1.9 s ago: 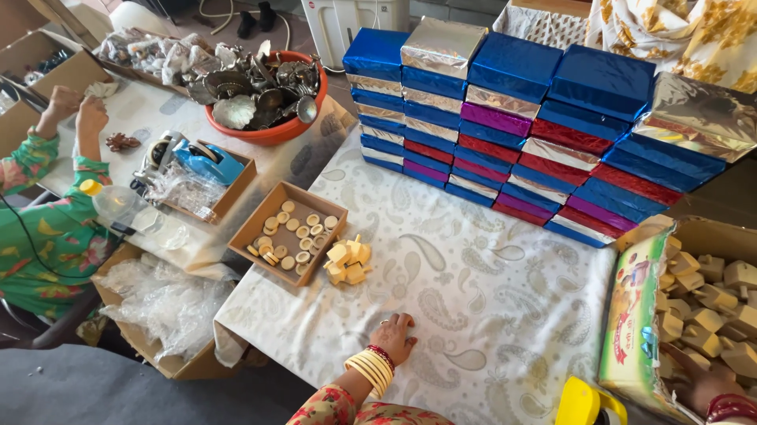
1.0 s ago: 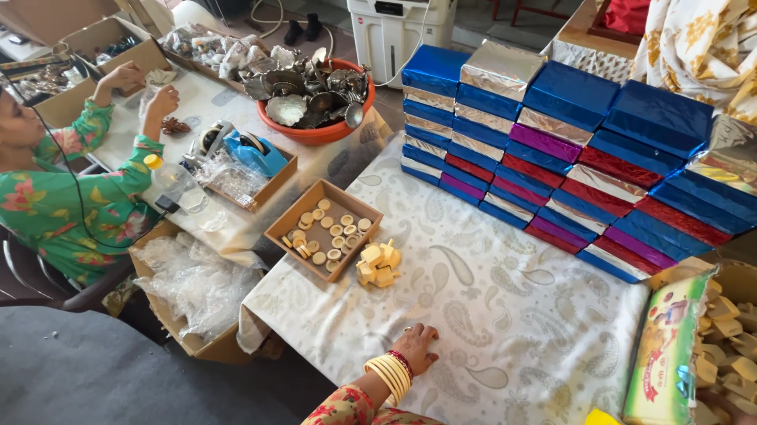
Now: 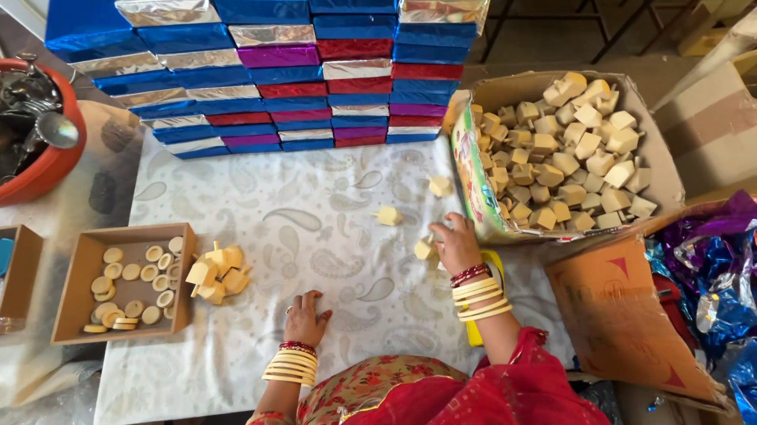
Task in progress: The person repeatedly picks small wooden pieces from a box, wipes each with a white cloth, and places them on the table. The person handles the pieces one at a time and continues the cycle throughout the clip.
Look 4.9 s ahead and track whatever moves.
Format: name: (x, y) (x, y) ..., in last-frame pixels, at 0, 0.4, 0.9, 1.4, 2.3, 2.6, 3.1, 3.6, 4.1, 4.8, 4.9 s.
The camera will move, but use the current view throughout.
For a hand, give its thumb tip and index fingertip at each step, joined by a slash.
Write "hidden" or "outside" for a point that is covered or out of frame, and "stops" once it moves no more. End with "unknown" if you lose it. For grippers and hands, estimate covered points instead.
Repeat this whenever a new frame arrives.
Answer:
wooden spinning top: (440, 187) (440, 187) (440, 187) (415, 195) (390, 301) (347, 281) (397, 318) (392, 311) (394, 322) (369, 290) (373, 309)
small white cloth: hidden hidden hidden hidden hidden (363, 311) (394, 314) (411, 287) (399, 330) (377, 306) (382, 305)
left hand: (329, 312)/(318, 293) (330, 312)/(319, 293) (329, 315)/(318, 295) (329, 313)/(316, 295) (368, 286)/(373, 304) (348, 275)/(362, 281) (377, 308)/(372, 305) (373, 301)/(367, 310) (383, 317)/(367, 316) (370, 303)/(361, 302) (376, 310)/(365, 308)
right hand: (438, 244)/(431, 227) (418, 232)/(417, 219) (398, 222)/(394, 216) (421, 206)/(415, 187) (410, 282)/(406, 253) (369, 316)/(362, 289) (403, 307)/(380, 297) (416, 277)/(404, 275) (402, 292)/(374, 290) (394, 315)/(373, 285) (396, 295)/(371, 283)

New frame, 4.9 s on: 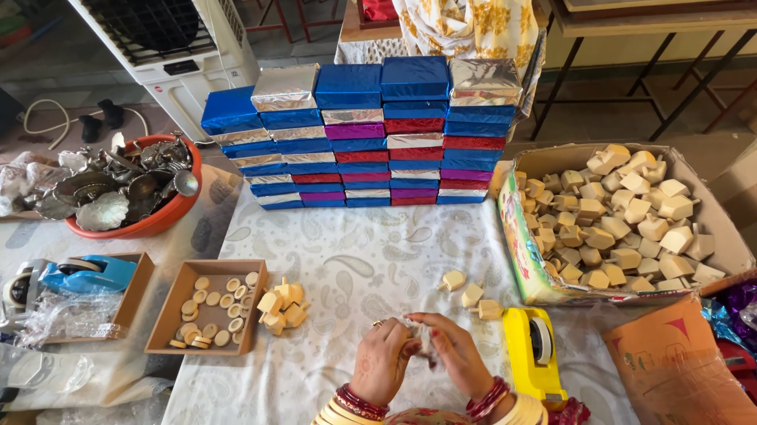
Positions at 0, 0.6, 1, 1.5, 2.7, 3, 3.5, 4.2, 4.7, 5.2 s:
wooden spinning top: (413, 334) (427, 337) (424, 339) (391, 321) (364, 347) (363, 340) (365, 352) (367, 351) (361, 352) (349, 347)
small white cloth: (422, 339) (438, 329) (433, 353) hidden (395, 344) (389, 342) (392, 340) (392, 342) (388, 340) (395, 337)
left hand: (416, 342)/(406, 341) (418, 328)/(410, 334) (421, 342)/(406, 334) (398, 327)/(395, 306) (356, 361)/(356, 331) (357, 356)/(364, 333) (356, 353)/(362, 341) (361, 363)/(363, 334) (359, 364)/(355, 340) (350, 359)/(343, 333)
right hand: (435, 329)/(413, 319) (444, 318)/(437, 312) (439, 315)/(421, 328) (432, 314)/(428, 314) (389, 351)/(394, 347) (387, 351)/(395, 348) (389, 349)/(395, 345) (388, 352)/(394, 351) (384, 348)/(391, 348) (391, 343)/(394, 342)

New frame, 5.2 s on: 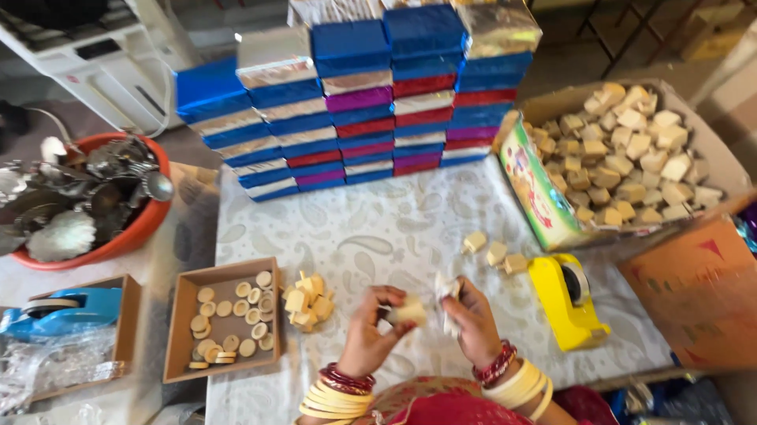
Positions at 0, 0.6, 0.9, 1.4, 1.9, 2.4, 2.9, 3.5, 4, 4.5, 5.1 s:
wooden spinning top: (408, 313) (403, 296) (411, 290) (411, 310) (404, 293) (404, 294) (412, 298) (415, 307) (411, 302) (418, 301) (415, 289)
small white cloth: (447, 293) (422, 305) (417, 311) (424, 297) (447, 292) (425, 319) (421, 321) (437, 308) (455, 311) (442, 317) (430, 313)
left hand: (411, 324)/(399, 300) (405, 317)/(396, 292) (405, 318)/(400, 280) (408, 315)/(405, 298) (405, 306)/(399, 284) (403, 311)/(400, 284) (402, 313)/(401, 287) (408, 323)/(402, 293) (405, 317)/(401, 290) (404, 319)/(399, 300) (404, 310)/(400, 293)
right hand: (445, 299)/(446, 298) (430, 305)/(422, 291) (424, 309)/(418, 291) (434, 307)/(418, 275) (439, 299)/(439, 286) (432, 305)/(424, 292) (418, 323)/(411, 295) (426, 325)/(415, 290) (435, 317)/(440, 306) (422, 323)/(417, 307) (427, 313)/(419, 284)

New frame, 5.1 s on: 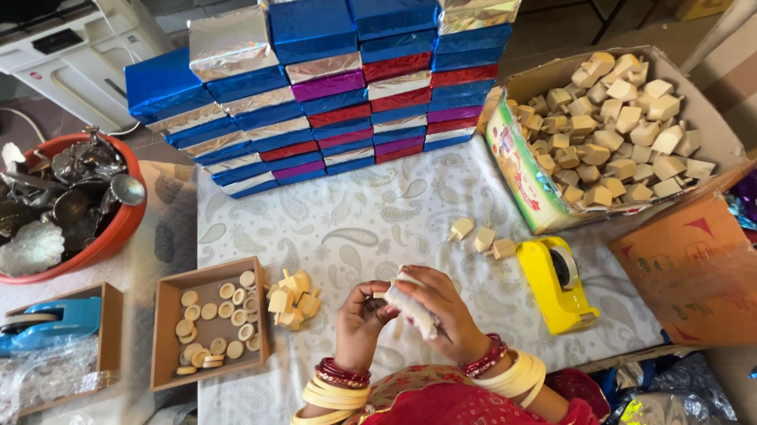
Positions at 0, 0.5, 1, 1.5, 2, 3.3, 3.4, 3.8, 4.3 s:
wooden spinning top: (402, 287) (392, 299) (397, 316) (394, 305) (399, 306) (387, 299) (382, 292) (302, 252) (303, 267)
small white cloth: (416, 313) (429, 325) (427, 322) (412, 323) (436, 306) (405, 311) (413, 310) (436, 307) (434, 308)
left hand: (393, 308)/(388, 290) (384, 298)/(380, 299) (392, 302)/(397, 307) (395, 302)/(401, 307) (397, 309)/(394, 293) (398, 314)/(390, 292) (388, 303)/(374, 285) (302, 262)/(293, 244) (288, 263)/(299, 249)
right hand: (414, 313)/(404, 284) (425, 317)/(414, 300) (416, 323)/(404, 302) (416, 318)/(403, 292) (433, 308)/(423, 291) (406, 322)/(402, 292) (414, 317)/(413, 292) (432, 321)/(436, 301) (433, 321)/(433, 305)

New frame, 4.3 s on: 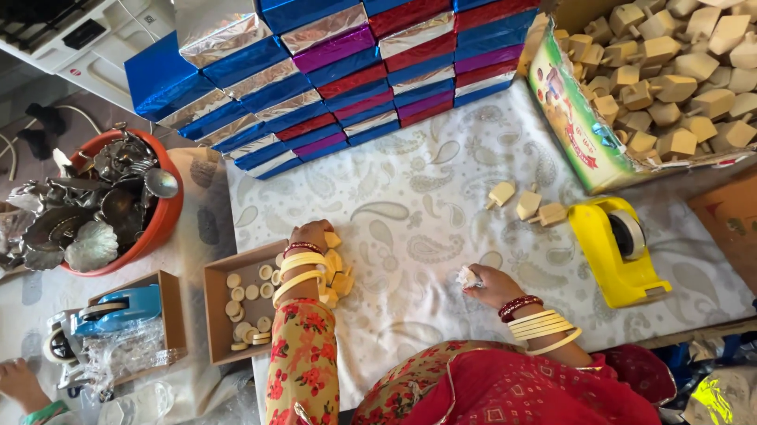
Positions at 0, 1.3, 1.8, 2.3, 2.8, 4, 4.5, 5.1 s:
wooden spinning top: (528, 204) hidden (455, 282) (446, 281) (449, 286) (447, 294) (453, 298) (434, 282)
small white cloth: (467, 277) (450, 254) (471, 286) (446, 283) (466, 297) (444, 297) (455, 289) (418, 292)
left hand: (317, 234)/(328, 220) (439, 300)/(437, 281) (459, 298)/(449, 263) (449, 282)/(456, 271) (441, 294)/(457, 278) (428, 282)/(435, 293) (415, 285)/(424, 291) (406, 277)/(419, 287)
right hand: (466, 291)/(466, 274) (465, 257)/(443, 251) (472, 292)/(457, 270) (460, 311)/(442, 273) (463, 303)/(459, 277) (447, 297)/(442, 277) (455, 282)/(440, 287) (417, 302)/(418, 271)

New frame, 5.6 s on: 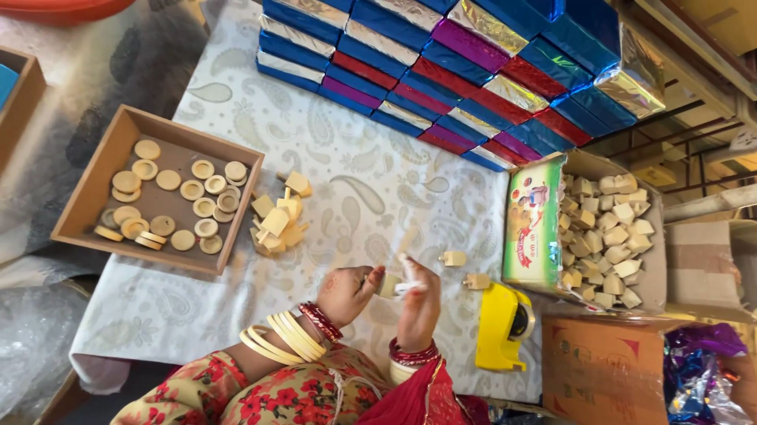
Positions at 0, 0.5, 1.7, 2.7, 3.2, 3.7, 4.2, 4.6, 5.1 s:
wooden spinning top: (389, 283) (391, 294) (362, 276) (377, 281) (369, 281) (366, 282) (368, 288) (357, 285) (303, 180)
small white cloth: (408, 281) (401, 311) (377, 298) (387, 303) (380, 300) (381, 300) (384, 300) (374, 300) (393, 297)
left hand: (383, 272)/(374, 287) (387, 290)/(378, 288) (371, 283)/(370, 266) (369, 290)/(372, 268) (369, 292)/(372, 264) (370, 296)/(371, 274) (364, 292)/(372, 276) (361, 301)/(365, 274) (311, 194)/(305, 159)
right hand: (429, 280)/(416, 267) (407, 280)/(381, 292) (376, 301)/(385, 293) (389, 297)/(389, 291) (382, 295)/(383, 291) (382, 298)/(385, 293) (381, 297)/(385, 293) (374, 295)/(376, 292) (400, 290)/(402, 286)

